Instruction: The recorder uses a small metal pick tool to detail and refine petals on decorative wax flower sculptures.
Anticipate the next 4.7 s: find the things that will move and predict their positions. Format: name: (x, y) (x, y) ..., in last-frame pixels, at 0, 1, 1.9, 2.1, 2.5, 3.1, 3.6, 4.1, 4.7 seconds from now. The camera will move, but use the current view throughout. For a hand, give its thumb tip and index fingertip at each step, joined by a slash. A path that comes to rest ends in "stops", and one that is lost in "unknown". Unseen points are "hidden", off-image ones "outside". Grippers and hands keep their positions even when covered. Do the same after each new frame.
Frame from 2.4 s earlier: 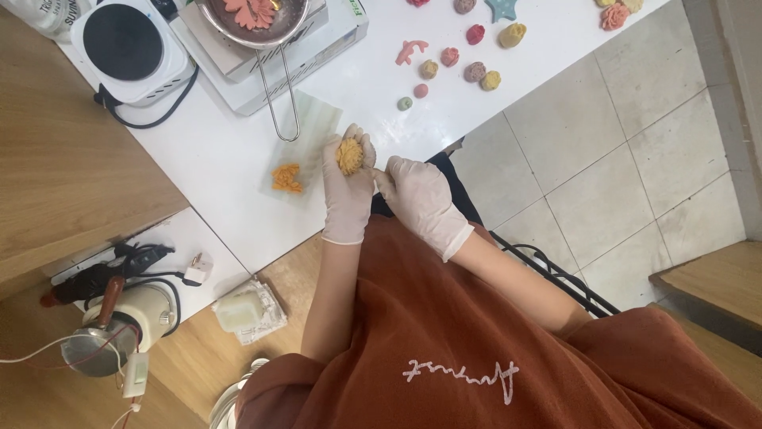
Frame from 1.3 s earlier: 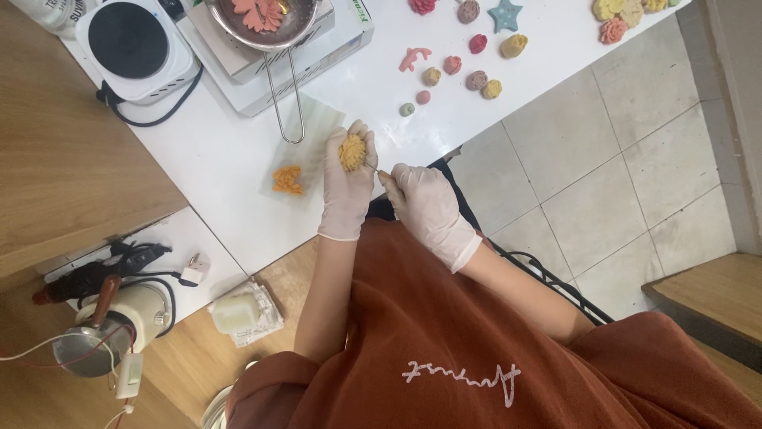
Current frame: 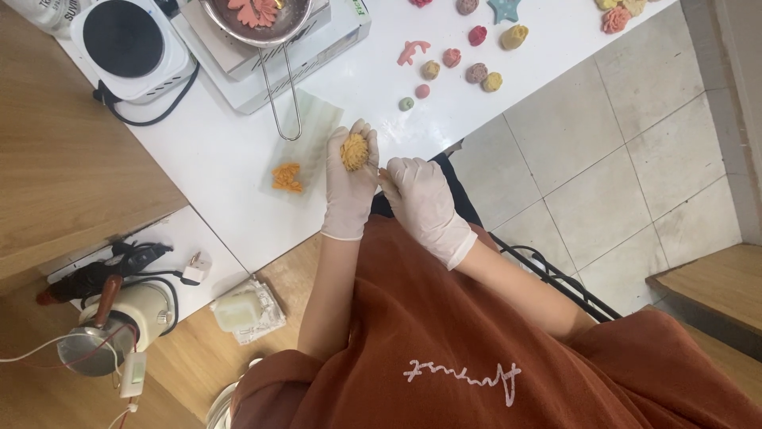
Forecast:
wooden-handled metal pick: (380, 172) (380, 172) (381, 169) (384, 171) (392, 170) (392, 173) (399, 169) (415, 169) (404, 169)
left hand: (343, 131)/(353, 125) (347, 130)/(357, 126) (346, 130)/(353, 125) (349, 129)/(358, 125) (330, 127)/(345, 121) (327, 132)/(348, 122) (353, 141)/(345, 132) (340, 143)/(337, 137) (333, 141)/(335, 135)
right hand: (382, 178)/(396, 180) (383, 177)/(397, 179) (383, 174)/(400, 180) (384, 175)/(402, 179) (387, 173)/(408, 180) (389, 177)/(410, 184) (400, 173)/(408, 173) (419, 173)/(420, 174) (410, 172)/(409, 168)

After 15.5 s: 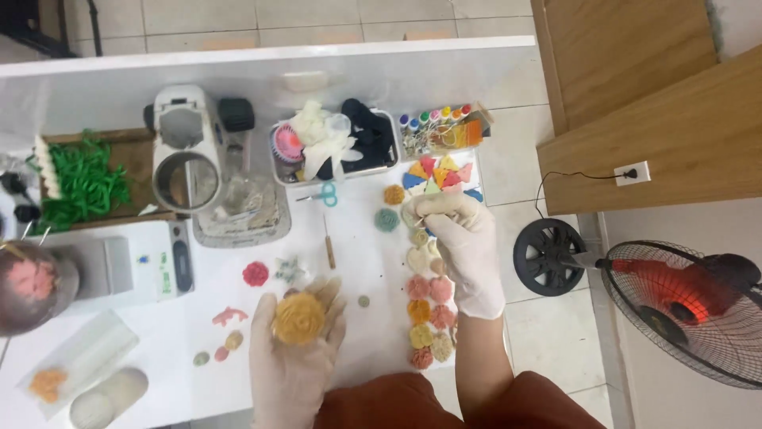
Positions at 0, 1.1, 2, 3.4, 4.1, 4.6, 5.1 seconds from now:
yellow wax flower: (299, 318) outside outside outside outside outside outside
left hand: (269, 294)/(320, 279) outside/(218, 401) outside outside outside outside outside/(172, 419)
right hand: (429, 220)/(423, 210) outside outside outside outside outside outside

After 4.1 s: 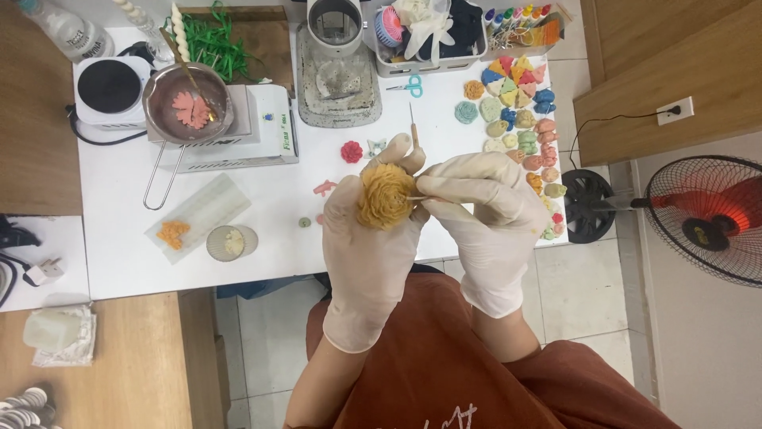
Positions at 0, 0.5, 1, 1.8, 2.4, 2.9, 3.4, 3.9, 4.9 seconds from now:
yellow wax flower: (386, 195) (373, 198) (372, 197) (336, 201) (333, 249) (354, 224) (379, 198) (283, 208) (315, 254)
wooden-handled metal pick: (413, 127) (413, 127) (413, 127) (413, 127) (419, 140) (429, 138) (476, 163) (485, 178) hidden
short white wick: (418, 198) hidden hidden hidden hidden hidden hidden hidden (399, 228)
left hand: (397, 193)/(403, 151) (392, 198)/(378, 158) (357, 188)/(382, 152) (306, 187)/(349, 159) (305, 244)/(333, 210) (331, 215)/(358, 190) (349, 183)/(392, 154) (258, 201)/(291, 167) (293, 243)/(326, 223)
right hand: (421, 203)/(433, 186) (397, 209)/(407, 182) (393, 206)/(402, 181) (460, 127)/(435, 121) (417, 155)/(430, 140) (429, 143)/(422, 138) (433, 204)/(467, 183) (452, 179)/(471, 179) (410, 258)/(396, 245)

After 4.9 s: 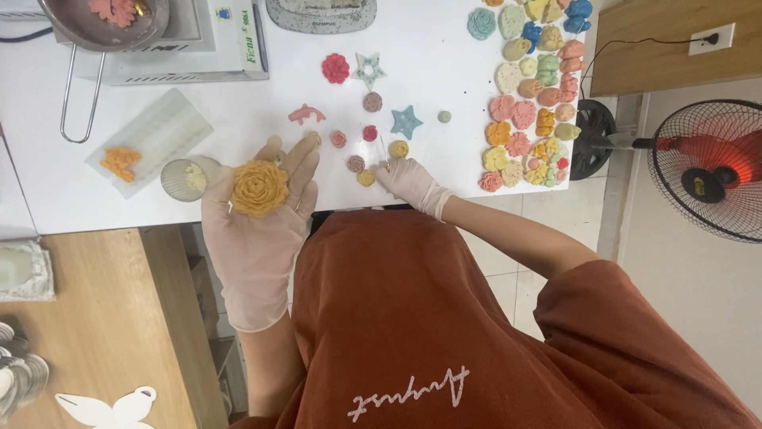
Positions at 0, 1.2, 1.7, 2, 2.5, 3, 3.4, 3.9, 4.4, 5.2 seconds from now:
yellow wax flower: (260, 187) (464, 96) (461, 121) (409, 111) (343, 119) (320, 119) (324, 100) (341, 91) (314, 75) (318, 80)
wooden-handled metal pick: hidden (676, 85) (671, 96) (597, 84) (522, 60) (491, 53) (486, 72) (561, 120) (455, 147) (446, 161)
short white wick: (382, 145) (525, 111) hidden hidden hidden hidden hidden hidden hidden hidden
left hand: (227, 172)/(276, 145) (474, 144)/(450, 33) (470, 151)/(477, 85) (412, 153)/(399, 48) (359, 155)/(346, 43) (342, 152)/(326, 46) (351, 150)/(346, 61) (321, 129)/(332, 82) (291, 115)/(294, 66) (314, 134)/(311, 106)
right hand: (391, 181)/(377, 166) (537, 117)/(595, 102) (503, 122)/(574, 116) (447, 120)/(508, 128) (388, 117)/(453, 136) (364, 115)/(431, 127) (369, 130)/(429, 132) (448, 109)/(484, 43) (422, 149)/(438, 139) (424, 152)/(425, 154)

